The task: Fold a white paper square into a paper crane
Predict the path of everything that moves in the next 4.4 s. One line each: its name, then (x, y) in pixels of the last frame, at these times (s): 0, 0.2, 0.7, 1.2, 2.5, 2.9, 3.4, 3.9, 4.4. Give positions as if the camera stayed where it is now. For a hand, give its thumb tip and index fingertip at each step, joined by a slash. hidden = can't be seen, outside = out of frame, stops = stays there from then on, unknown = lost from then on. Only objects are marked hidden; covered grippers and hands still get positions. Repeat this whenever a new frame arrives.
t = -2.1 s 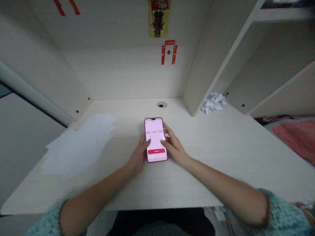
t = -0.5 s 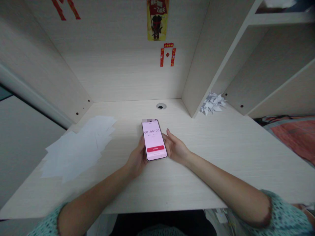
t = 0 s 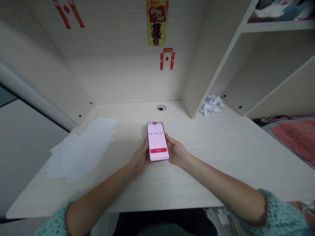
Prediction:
smartphone: (158, 141) (156, 143) (198, 120) (272, 144) (272, 155) stops
white paper square: hidden hidden hidden hidden hidden hidden (95, 142) (92, 143) (140, 135)
left hand: (149, 138)/(158, 135) (149, 138)/(158, 136) (148, 137)/(149, 129) (152, 138)/(153, 131) (97, 156)/(88, 146) (96, 157)/(93, 150) (98, 148)/(99, 144) (95, 145)/(93, 147) (133, 136)/(134, 136)
right hand: (164, 135)/(154, 137) (164, 135)/(154, 137) (192, 118)/(183, 120) (251, 145)/(256, 139) (212, 147)/(215, 134) (156, 155)/(153, 146) (160, 150)/(156, 143) (161, 149)/(157, 142) (159, 150)/(156, 136)

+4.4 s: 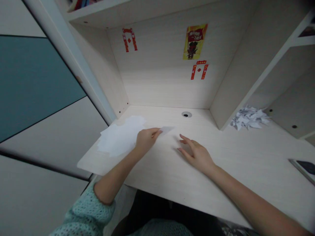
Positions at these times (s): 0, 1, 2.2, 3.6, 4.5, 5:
white paper square: (166, 132) (183, 132) (182, 135) (179, 131) (181, 135) (181, 136)
left hand: (160, 132)/(160, 132) (177, 136)/(176, 125) (127, 127)/(124, 125) (178, 135)/(168, 122) (180, 135)/(178, 130) (179, 134)/(177, 127)
right hand: (181, 149)/(180, 136) (191, 139)/(188, 133) (194, 142)/(187, 136) (186, 142)/(187, 137) (188, 138)/(187, 132) (186, 141)/(187, 132)

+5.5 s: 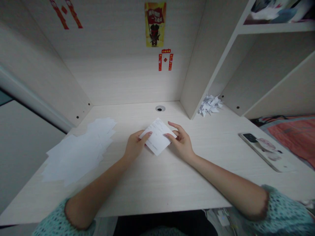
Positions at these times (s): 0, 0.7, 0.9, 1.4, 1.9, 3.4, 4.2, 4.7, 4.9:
left hand: (152, 134)/(153, 137) (152, 133)/(154, 130) (154, 135)/(155, 128) (155, 137)/(151, 127) (153, 136)/(151, 129) (154, 136)/(152, 131) (152, 135)/(146, 125) (157, 138)/(158, 136) (162, 143)/(162, 145)
right hand: (166, 136)/(166, 126) (165, 136)/(166, 138) (165, 137)/(165, 136) (163, 140)/(162, 134) (163, 140)/(161, 134) (165, 137)/(162, 134) (161, 139)/(168, 148) stops

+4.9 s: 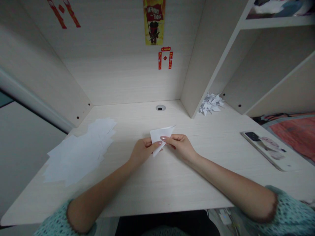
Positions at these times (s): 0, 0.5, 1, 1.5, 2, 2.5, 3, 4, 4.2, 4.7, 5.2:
white paper square: (160, 138) (160, 138) (158, 136) (160, 139) (157, 147) (149, 145) (146, 141) (150, 140) (152, 137) (158, 134) (158, 132)
left hand: (162, 143)/(163, 145) (161, 144)/(161, 146) (159, 141)/(160, 142) (157, 138)/(158, 142) (158, 138)/(158, 141) (150, 133)/(150, 136) (143, 128)/(144, 130) (146, 129)/(150, 130) (143, 127)/(152, 126) (150, 133)/(147, 123) (152, 135)/(152, 129)
right hand: (164, 139)/(167, 146) (172, 128)/(173, 134) (169, 132)/(166, 138) (164, 137)/(168, 143) (160, 146)/(166, 155) (157, 150)/(164, 159) (158, 151)/(157, 159) (160, 150)/(156, 140) (161, 147)/(158, 139) (170, 136)/(172, 127) (168, 142)/(162, 128)

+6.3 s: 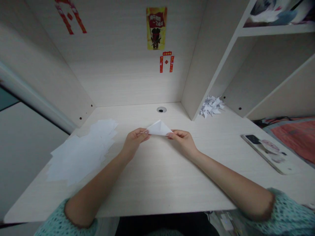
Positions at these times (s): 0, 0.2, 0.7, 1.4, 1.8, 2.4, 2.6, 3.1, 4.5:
white paper square: (159, 129) (158, 129) (158, 141) (158, 143) (157, 137) (157, 139) stops
left hand: (149, 132)/(149, 132) (152, 136)/(149, 127) (155, 138)/(157, 134) (157, 139)/(157, 132) (152, 134)/(151, 129) (152, 135)/(152, 129) (153, 135)/(152, 129) stops
right hand: (168, 134)/(169, 138) (169, 134)/(169, 133) (164, 142)/(167, 136) (164, 142)/(162, 136) (164, 141)/(164, 132) (165, 139)/(165, 134) (164, 139)/(163, 134) (165, 139)/(163, 135) (161, 142)/(168, 150)

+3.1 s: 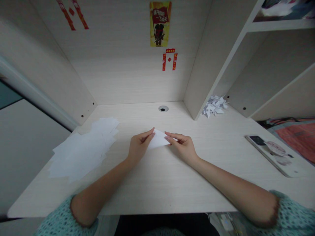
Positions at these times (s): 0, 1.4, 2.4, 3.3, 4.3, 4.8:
white paper square: (158, 139) (161, 139) (160, 140) (157, 135) (158, 146) (156, 150)
left hand: (154, 135)/(154, 129) (155, 136)/(154, 129) (162, 146)/(161, 147) (159, 140)/(158, 142) (160, 140)/(159, 143) (158, 138)/(156, 145)
right hand: (167, 138)/(164, 134) (162, 142)/(169, 150) (165, 139)/(171, 143) (179, 125)/(173, 125) (163, 143)/(162, 145) (161, 147)/(159, 149)

